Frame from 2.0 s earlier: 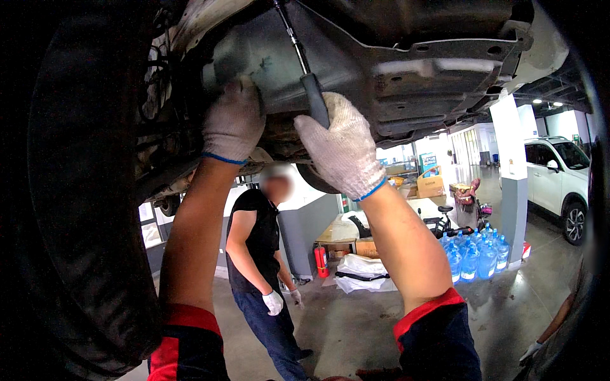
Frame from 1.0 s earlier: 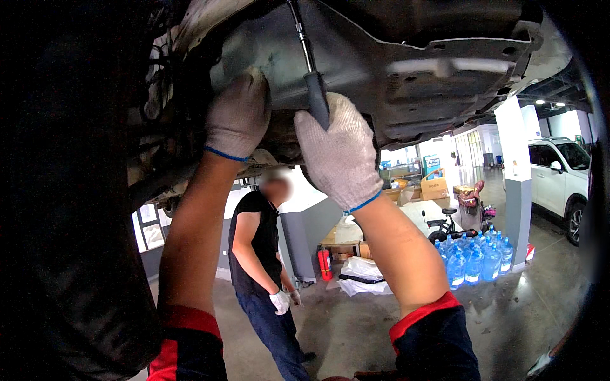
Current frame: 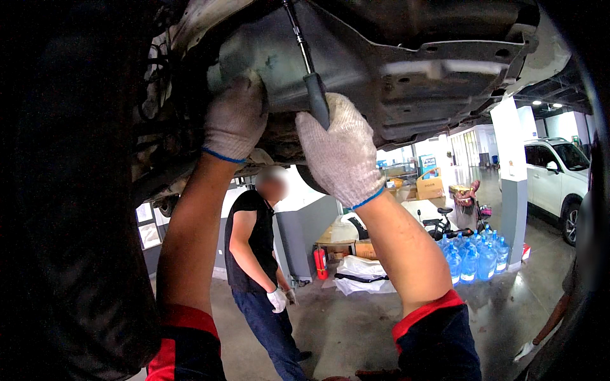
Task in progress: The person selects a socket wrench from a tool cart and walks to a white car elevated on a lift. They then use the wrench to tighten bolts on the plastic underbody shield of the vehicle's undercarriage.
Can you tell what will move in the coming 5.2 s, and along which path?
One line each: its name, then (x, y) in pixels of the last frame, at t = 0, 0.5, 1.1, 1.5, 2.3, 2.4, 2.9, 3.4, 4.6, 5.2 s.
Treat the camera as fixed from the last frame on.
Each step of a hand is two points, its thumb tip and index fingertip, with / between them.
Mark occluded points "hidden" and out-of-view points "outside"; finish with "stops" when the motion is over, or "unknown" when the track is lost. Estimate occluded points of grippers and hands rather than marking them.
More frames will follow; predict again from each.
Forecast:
socket driver with dark handle: (312, 75) (323, 73) (321, 69) (315, 68) (318, 72) (319, 69) (302, 80) (306, 89) (312, 81) (306, 91)
left hand: (261, 100)/(253, 91) (261, 105)/(256, 85) (257, 100)/(251, 81) (252, 96)/(247, 73) (278, 161)/(275, 145) (260, 126)/(273, 103) (303, 75)/(309, 65) (310, 69)/(300, 80) (318, 71)/(314, 77) (318, 73)/(311, 81)
right hand: (306, 113)/(319, 108) (323, 112)/(337, 113) (315, 112)/(332, 102) (308, 103)/(314, 108) (314, 98)/(312, 121) (318, 97)/(331, 109) (302, 98)/(290, 114) (297, 128)/(310, 113) (306, 129)/(330, 118) (301, 133)/(324, 121)

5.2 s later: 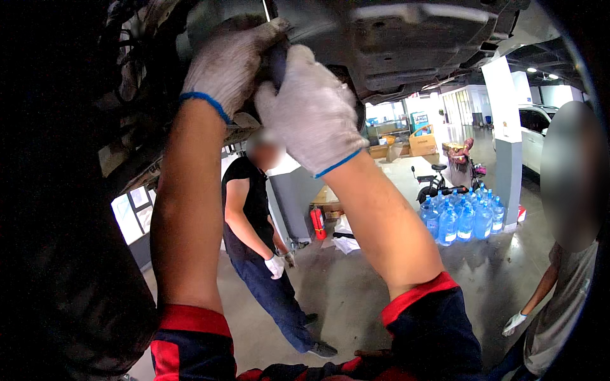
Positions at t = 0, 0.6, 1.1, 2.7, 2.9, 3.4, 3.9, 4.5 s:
socket driver with dark handle: (275, 46) (284, 42) (277, 36) (278, 36) (285, 34) (277, 37) (289, 29) (267, 39)
left hand: (286, 25)/(281, 36) (287, 25)/(283, 25) (277, 20)/(279, 23) (274, 19)/(284, 24) (283, 17)/(291, 24) (281, 18)/(289, 15) (277, 7)/(287, 15) (262, 22)/(268, 26)
right hand: (274, 89)/(299, 74) (274, 76)/(295, 65) (262, 92)/(258, 82) (262, 91)/(270, 81) (263, 88)/(272, 73) (263, 78)/(278, 78) (278, 69)/(281, 71) (268, 85)/(283, 83)

